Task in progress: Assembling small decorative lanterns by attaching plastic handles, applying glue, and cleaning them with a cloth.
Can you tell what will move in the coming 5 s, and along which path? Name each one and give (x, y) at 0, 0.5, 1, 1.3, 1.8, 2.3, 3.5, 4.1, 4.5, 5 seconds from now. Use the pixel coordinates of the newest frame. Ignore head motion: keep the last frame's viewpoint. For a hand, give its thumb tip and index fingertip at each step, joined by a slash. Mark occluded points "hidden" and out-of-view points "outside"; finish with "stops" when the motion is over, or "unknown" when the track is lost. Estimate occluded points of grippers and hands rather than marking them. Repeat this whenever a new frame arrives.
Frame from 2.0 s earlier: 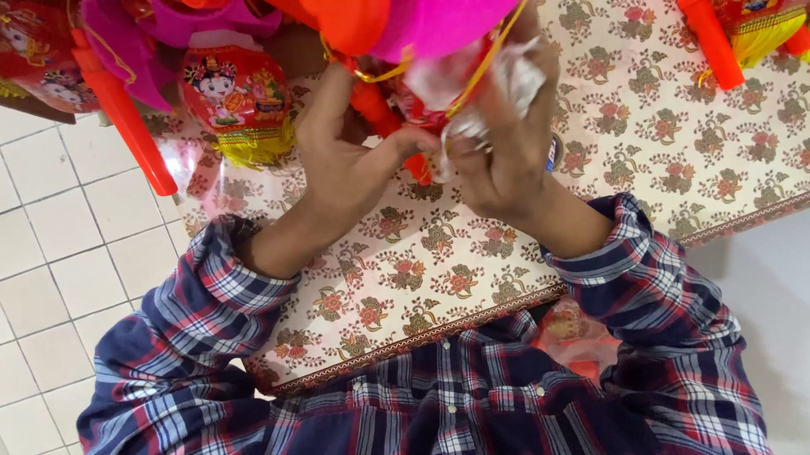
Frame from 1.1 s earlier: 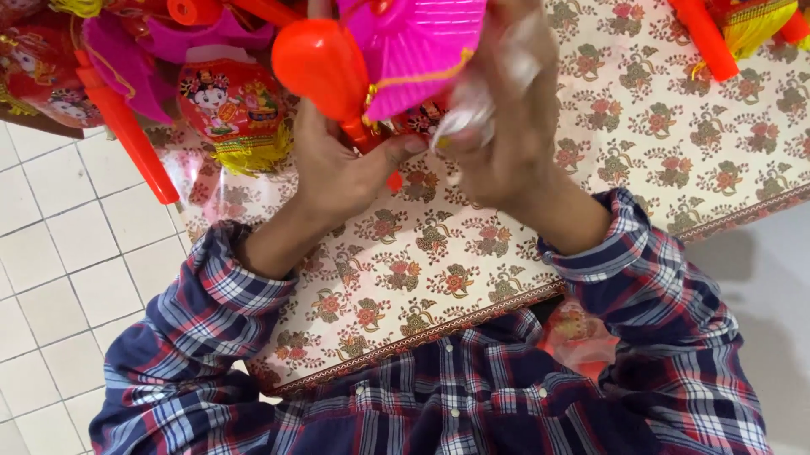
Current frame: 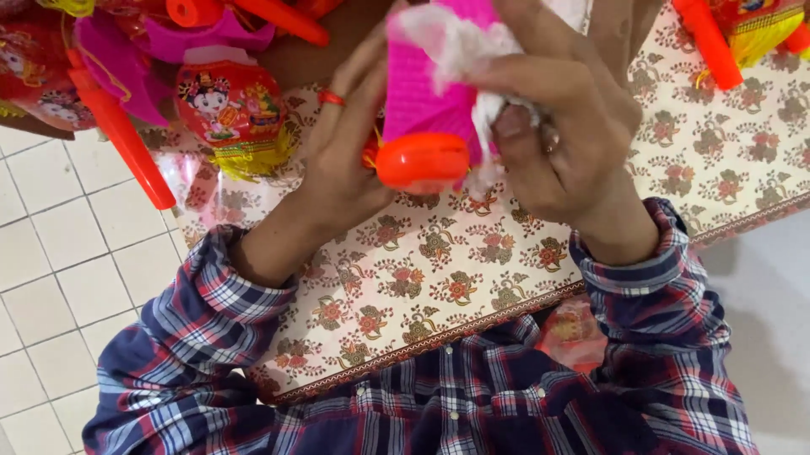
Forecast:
red lantern with pink roof: (433, 82) (448, 81) (465, 84) (469, 101) (475, 116) (494, 111) (467, 146) (456, 181) (449, 177) (426, 50)
white cleaning cloth: (471, 57) (561, 51) (649, 32) (620, 73) (627, 72) (681, 47) (591, 106) (476, 170) (471, 148) (551, 123)
left hand: (458, 165)/(401, 45) (450, 138)/(395, 41) (452, 138)/(413, 50) (459, 151)/(422, 64) (453, 152)/(437, 81) (374, 128)/(448, 79) (384, 148)/(453, 101) (422, 183)/(457, 125) (403, 160)/(445, 138) (419, 120)/(377, 74)
right hand: (518, 109)/(504, 66) (505, 98)/outside (731, 3)/(733, 5) (635, 65)/(595, 49) (535, 92)/(578, 44) (630, 44)/(637, 29) (645, 69)/(572, 52) (451, 161)/(445, 125) (456, 130)/(455, 112) (597, 188)/(532, 133)

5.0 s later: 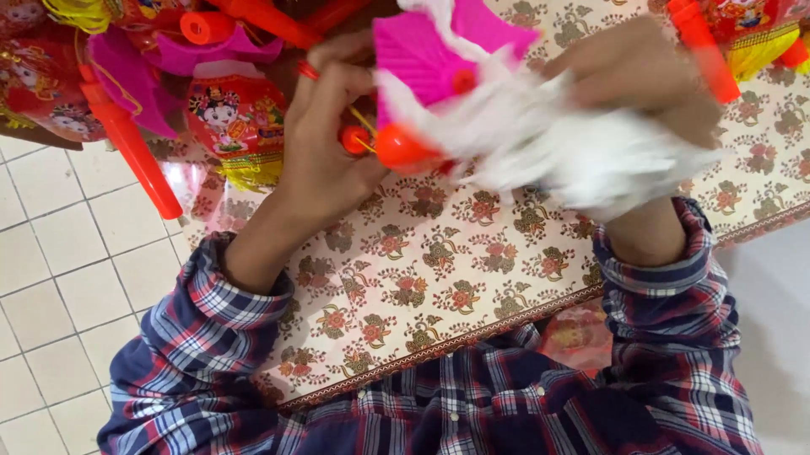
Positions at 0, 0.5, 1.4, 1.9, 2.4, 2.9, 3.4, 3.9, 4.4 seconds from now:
red lantern with pink roof: (437, 70) (413, 58) (423, 85) (411, 121) (399, 126) (423, 119) (403, 135) (386, 129) (417, 98)
white cleaning cloth: (557, 139) (470, 131) (504, 110) (483, 144) (455, 118) (391, 217) (451, 121) (508, 92) hidden
left hand: (428, 136)/(389, 93) (391, 106)/(360, 60) (389, 171)/(363, 30) (324, 108)/(384, 84) (351, 101)/(382, 118) (353, 93)/(372, 125) (347, 134)/(370, 144) (256, 100)/(311, 111) (276, 99)/(329, 58)
right hand: (602, 202)/(539, 148) (454, 134)/(500, 137) (485, 142)/(498, 95) (469, 177)/(487, 151) (456, 126)/(469, 104) (433, 209)/(419, 214) (449, 128)/(467, 111) (492, 76)/(496, 68) (437, 185)/(467, 58)

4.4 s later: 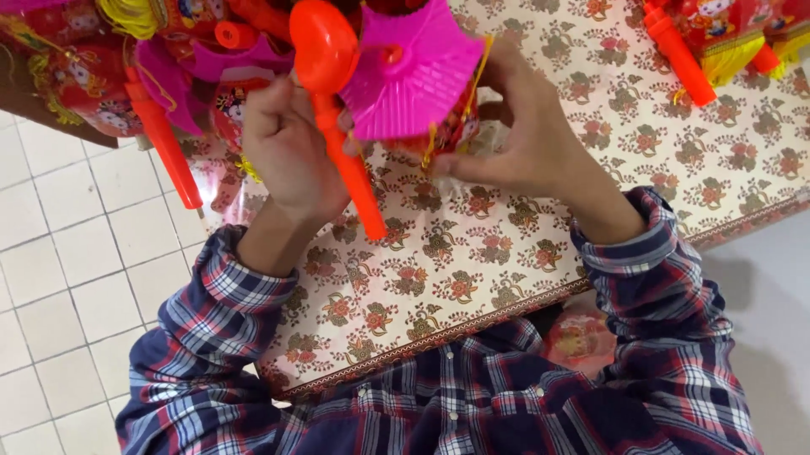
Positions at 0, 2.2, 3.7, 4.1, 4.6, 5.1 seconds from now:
red lantern with pink roof: (415, 88) (532, 53) hidden hidden hidden hidden
red lantern with pink roof: (235, 104) (235, 104) (351, 133) (381, 124) (438, 116) (526, 97)
red lantern with pink roof: (108, 91) hidden (177, 135) (189, 128) (210, 136) (202, 148)
left hand: (295, 91)/(341, 57) (372, 86)/(380, 97) (250, 159)/(158, 115) (221, 179)/(186, 101) (287, 169)/(187, 120) (256, 186)/(204, 161)
right hand: (433, 165)/(456, 54) (419, 58)/(427, 66) (355, 174)/(358, 94) (378, 157)/(395, 77) (470, 141)/(462, 55) (599, 104)/(554, 44)

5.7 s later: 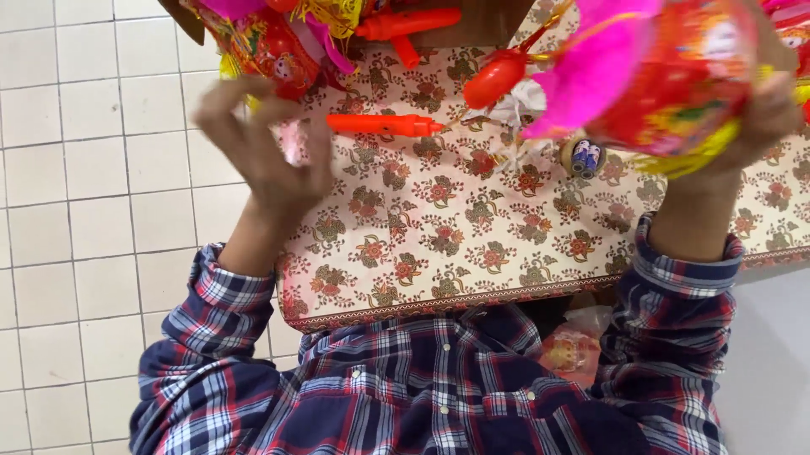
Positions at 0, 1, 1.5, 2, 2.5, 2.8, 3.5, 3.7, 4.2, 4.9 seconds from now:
red lantern with pink roof: (658, 76) (624, 43) (649, 68) (633, 63) (616, 56) stops
orange plastic handle tube: (376, 124) (502, 67) (486, 105) (506, 124) (508, 129) (508, 137) (516, 134) (506, 141) (521, 136) (510, 131)
left hand: (322, 120)/(303, 114) (507, 74)/(509, 45) (509, 118)/(486, 96) (527, 140)/(515, 108) (531, 126)/(508, 105) (533, 128)/(498, 115) (540, 135)/(538, 98) (541, 151)/(525, 127) (534, 115)/(538, 105) (542, 142)/(525, 103)
right hand: (741, 76)/(670, 28) (647, 56)/(660, 17) (702, 35)/(672, 29) unknown

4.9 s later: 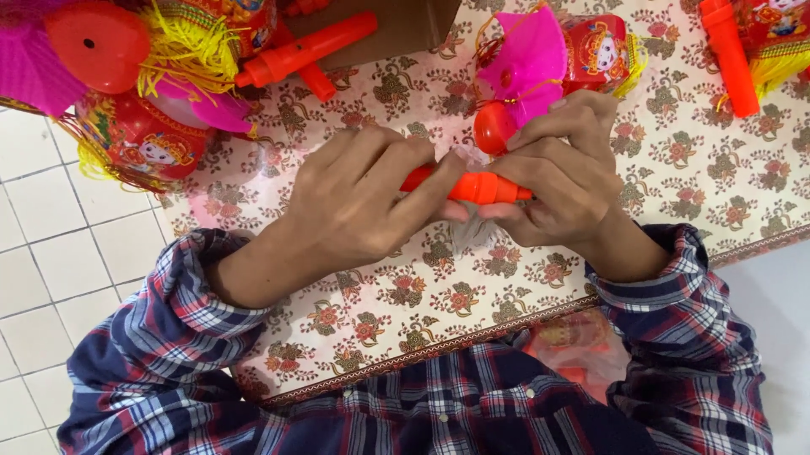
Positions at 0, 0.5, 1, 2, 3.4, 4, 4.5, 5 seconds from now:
orange plastic handle tube: (443, 185) (447, 189) (440, 172) (400, 158) (456, 216) (435, 207) (418, 154) (437, 173)
blue and white battery: hidden hidden hidden hidden (526, 264) (454, 233) hidden hidden
left hand: (478, 212)/(452, 160) (476, 207)/(444, 173) (468, 195)/(431, 159) (412, 171)/(426, 146) (477, 231)/(495, 213) (459, 216)/(471, 192) (430, 169)/(447, 131) (448, 176)/(463, 149)
right hand: (480, 218)/(490, 172) (476, 217)/(488, 174) (467, 191)/(469, 149) (433, 172)/(451, 136) (539, 288)/(564, 284) (453, 247)/(456, 237) (528, 155)/(544, 142) (541, 186)/(552, 173)

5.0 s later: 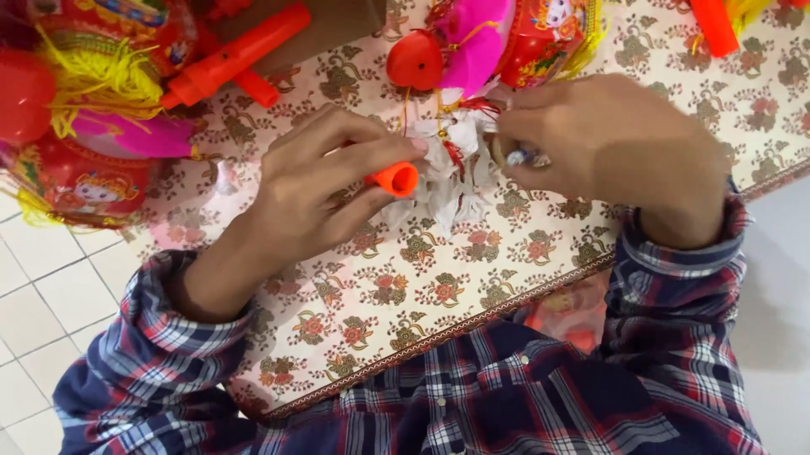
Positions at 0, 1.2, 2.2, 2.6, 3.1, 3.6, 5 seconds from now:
orange plastic handle tube: (392, 178) (367, 172) (342, 180) (346, 182) (344, 176) (349, 167) (340, 169)
blue and white battery: (521, 157) (390, 175) (365, 174) hidden hidden hidden hidden
left hand: (405, 180)/(416, 149) (389, 190)/(393, 136) (359, 192)/(347, 170) (362, 190)/(352, 176) (365, 197)/(322, 178) (347, 173)/(327, 157) (358, 170)/(321, 149)
right hand: (514, 168)/(524, 154) (413, 200)/(390, 148) (372, 184)/(386, 167) (374, 193)/(381, 171) (385, 182)/(390, 160) (383, 180)/(393, 155) (385, 179)/(397, 150)

